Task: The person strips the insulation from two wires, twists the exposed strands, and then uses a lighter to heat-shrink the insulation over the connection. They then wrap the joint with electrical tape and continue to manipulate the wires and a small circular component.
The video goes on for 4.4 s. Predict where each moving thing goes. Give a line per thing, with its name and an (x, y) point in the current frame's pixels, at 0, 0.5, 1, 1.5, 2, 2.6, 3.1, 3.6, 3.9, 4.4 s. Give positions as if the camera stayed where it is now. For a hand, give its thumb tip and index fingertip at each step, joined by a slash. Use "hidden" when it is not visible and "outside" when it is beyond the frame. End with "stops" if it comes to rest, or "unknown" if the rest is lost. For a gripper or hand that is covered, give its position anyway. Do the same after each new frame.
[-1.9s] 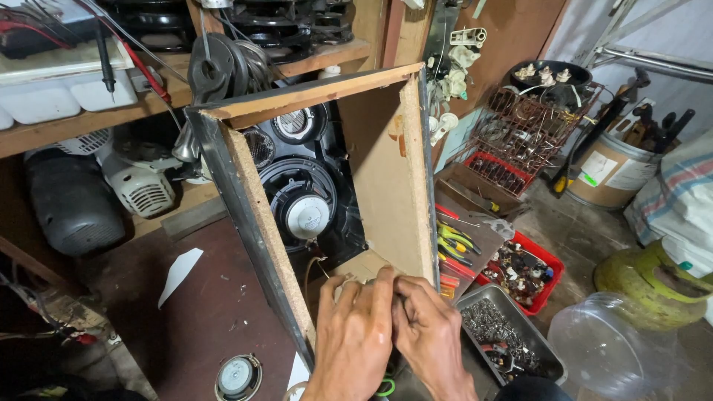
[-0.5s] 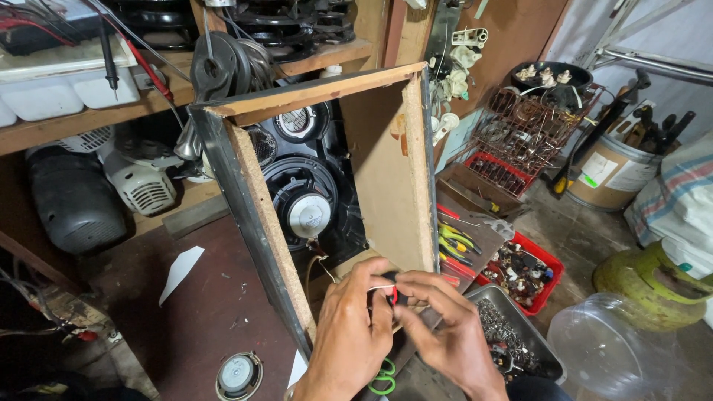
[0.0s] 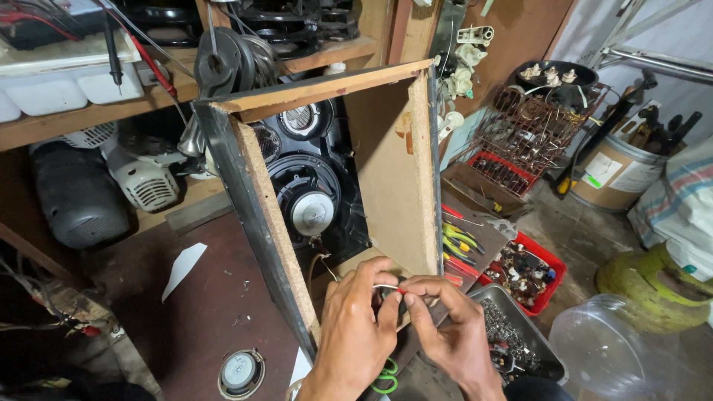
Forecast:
thin white speaker wire: (384, 286) (383, 288) (383, 286) (384, 286) (393, 296) (341, 268) (391, 295) (342, 267) (387, 294) (349, 280)
small piece of red tape: (401, 291) (404, 293) (410, 296) (409, 298) (413, 303) (417, 302) (412, 300) (415, 307) (406, 297) (409, 305)
left hand: (393, 297)/(392, 265) (395, 297)/(390, 278) (399, 299)/(392, 276) (400, 296)/(394, 277) (404, 304)/(408, 284) (402, 308)/(402, 303) (402, 298)/(397, 296) (398, 313)/(402, 309) (393, 299)/(393, 297) (392, 314)/(400, 306)
right hand: (409, 299)/(407, 292) (414, 297)/(415, 297) (420, 302)/(433, 282) (407, 311)/(423, 281) (417, 307)/(425, 293) (427, 305)/(435, 300) (419, 312)/(440, 286) (430, 328)/(432, 300) (423, 318)/(442, 291) (421, 322)/(427, 293)

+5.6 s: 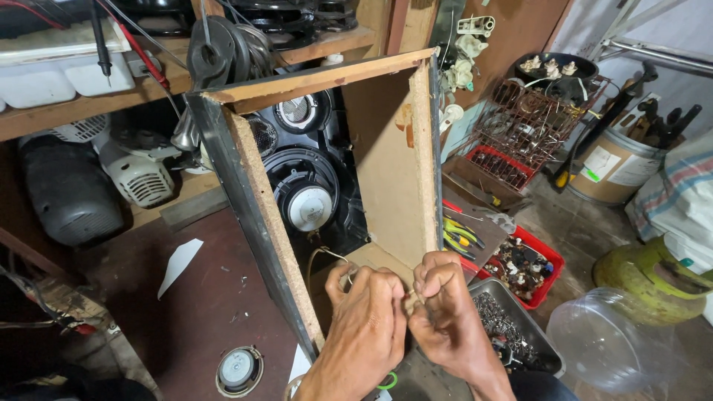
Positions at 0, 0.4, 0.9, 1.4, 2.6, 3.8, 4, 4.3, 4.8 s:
small round black tweeter: hidden (399, 312) hidden hidden hidden hidden (408, 328) stops
small piece of red tape: hidden (405, 293) (412, 301) hidden (416, 304) stops
right hand: (427, 322)/(427, 295) (410, 307)/(434, 283) (418, 323)/(422, 292) (434, 322)/(418, 307) (416, 314)/(420, 302) (427, 311)/(426, 307) (411, 318)/(431, 282) (409, 316)/(416, 288) (418, 313)/(429, 301)

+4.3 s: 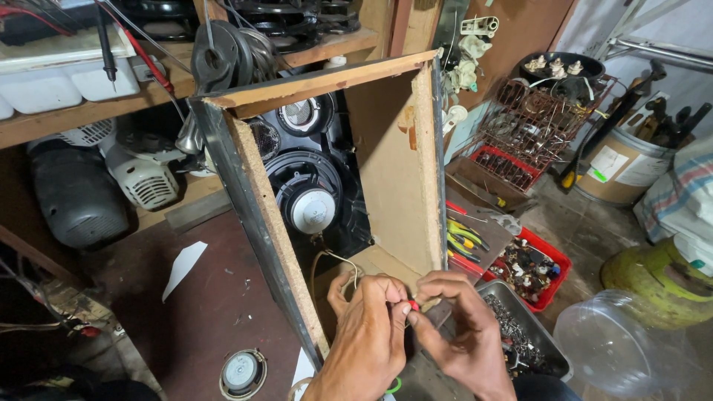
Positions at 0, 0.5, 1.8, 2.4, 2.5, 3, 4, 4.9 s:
small round black tweeter: (409, 332) (408, 329) (394, 315) (391, 312) (391, 312) (384, 311) (381, 313) (397, 309)
thin white speaker wire: (355, 274) (355, 275) (390, 301) (387, 298) (387, 297) (381, 297) (377, 296) (392, 295)
small piece of red tape: (413, 305) (417, 306) (410, 302) (409, 293) (409, 292) (400, 288) (402, 282) (390, 292)
left hand: (399, 304)/(397, 302) (403, 307)/(401, 308) (405, 303)/(393, 297) (410, 297)/(382, 300) (408, 297)/(382, 297) (403, 293)/(379, 296) (391, 292)/(375, 270) (382, 315)/(392, 265)
right hand: (411, 319)/(417, 291) (420, 316)/(431, 304) (415, 311)/(413, 300) (418, 297)/(416, 291) (419, 296)/(417, 289) (407, 288)/(406, 279) (402, 297)/(397, 286) (400, 300)/(401, 303)

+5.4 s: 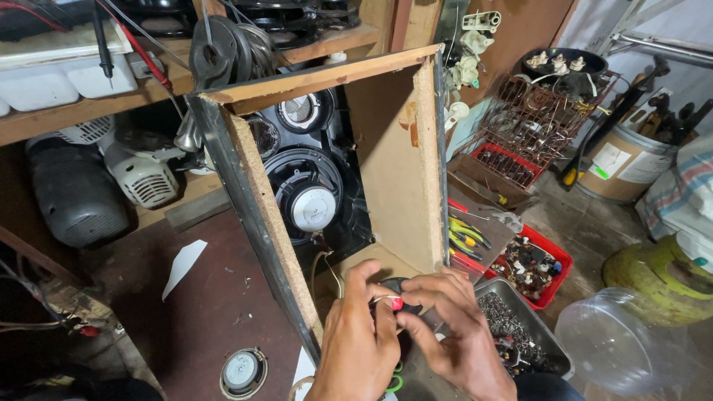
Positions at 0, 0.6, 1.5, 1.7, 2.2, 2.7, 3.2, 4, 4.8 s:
small round black tweeter: (399, 296) (400, 295) (394, 312) (394, 314) (378, 309) (392, 307) (407, 305) (398, 299) (399, 321)
thin white speaker wire: (381, 299) (382, 298) (394, 302) (391, 297) (378, 298) (335, 270) (397, 296) (386, 292) (388, 297)
small piece of red tape: (397, 303) (407, 298) (410, 298) (407, 295) (398, 283) (395, 293) (403, 300) (402, 292) (411, 296)
left hand: (382, 303)/(379, 266) (385, 304)/(377, 263) (409, 305)/(405, 282) (403, 301)/(401, 283) (394, 297)/(381, 284) (393, 293)/(395, 288) (394, 301)/(401, 270) (387, 296)/(389, 265) (409, 300)/(393, 276)
right hand: (397, 320)/(404, 304) (402, 326)/(406, 300) (418, 299)/(413, 288) (415, 291)/(413, 288) (408, 308)/(410, 302) (401, 297)/(402, 299) (406, 301)/(409, 300) (403, 305)/(404, 297) (415, 300)/(408, 291)

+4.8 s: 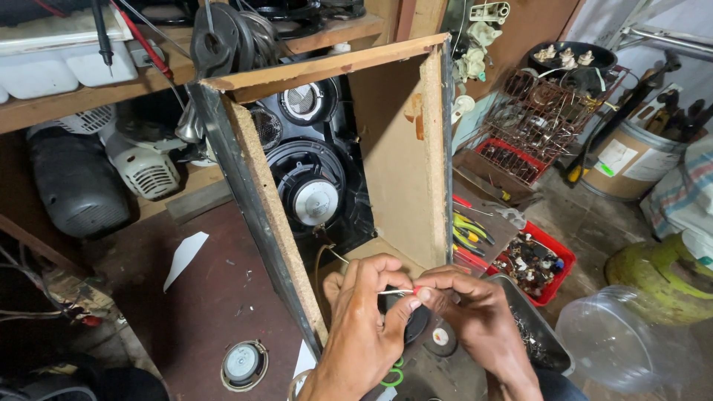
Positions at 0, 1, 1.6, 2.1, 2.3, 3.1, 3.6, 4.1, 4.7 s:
thin white speaker wire: (394, 292) (398, 289) (392, 287) (395, 288) (345, 260) (396, 286) stops
small piece of red tape: (418, 291) (415, 290) (415, 286) (411, 284) (405, 289) (403, 295) (405, 294) (412, 289) hidden
left hand: (415, 295)/(399, 271) (415, 296)/(400, 287) (407, 292)/(392, 283) (399, 296)/(398, 281) (400, 297)/(407, 287) (393, 305)/(405, 285) (388, 293)/(394, 277) (399, 293)/(405, 270) (398, 287)/(400, 287)
right hand: (421, 295)/(414, 286) (421, 290)/(416, 286) (417, 298)/(418, 282) (411, 298)/(407, 293) (408, 297)/(405, 291) (405, 307)/(413, 292) (399, 300)/(405, 298) (412, 292)/(411, 294) (411, 291)/(408, 293)

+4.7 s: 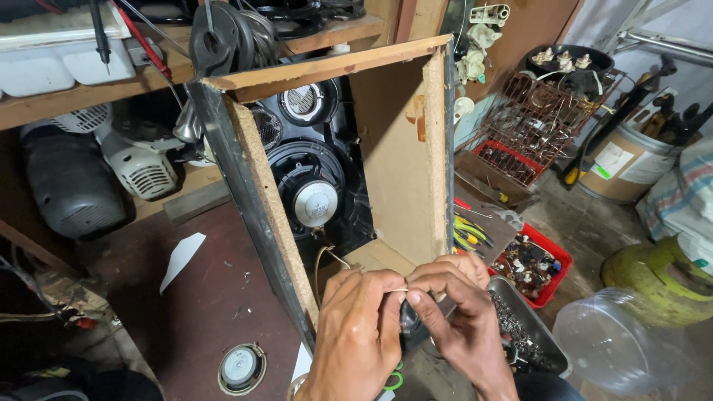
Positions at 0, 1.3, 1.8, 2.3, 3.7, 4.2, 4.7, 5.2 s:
small round black tweeter: (409, 320) (406, 293) (400, 291) (399, 302) (402, 303) (404, 295) (406, 288) (404, 287)
thin white speaker wire: (396, 290) (383, 278) (386, 280) (388, 280) (387, 278) (391, 277) (398, 308) (396, 304)
small piece of red tape: hidden (401, 272) (401, 267) (402, 270) hidden hidden hidden (414, 308)
lighter with metal top: hidden (473, 264) (427, 288) (416, 284) (426, 276) (440, 274) (456, 309) (465, 310)
left hand: (397, 290)/(400, 289) (393, 291)/(384, 275) (386, 288)/(383, 272) (389, 286)/(387, 272) (385, 283)/(390, 278) (386, 279)/(383, 255) (421, 323)/(370, 253) (419, 313)/(375, 252)
right hand: (411, 293)/(408, 295) (503, 273)/(488, 243) (416, 300)/(414, 275) (408, 293)/(411, 284) (394, 281)/(387, 262) (405, 278)/(405, 270) (413, 320)/(411, 290) (426, 307)/(430, 287)

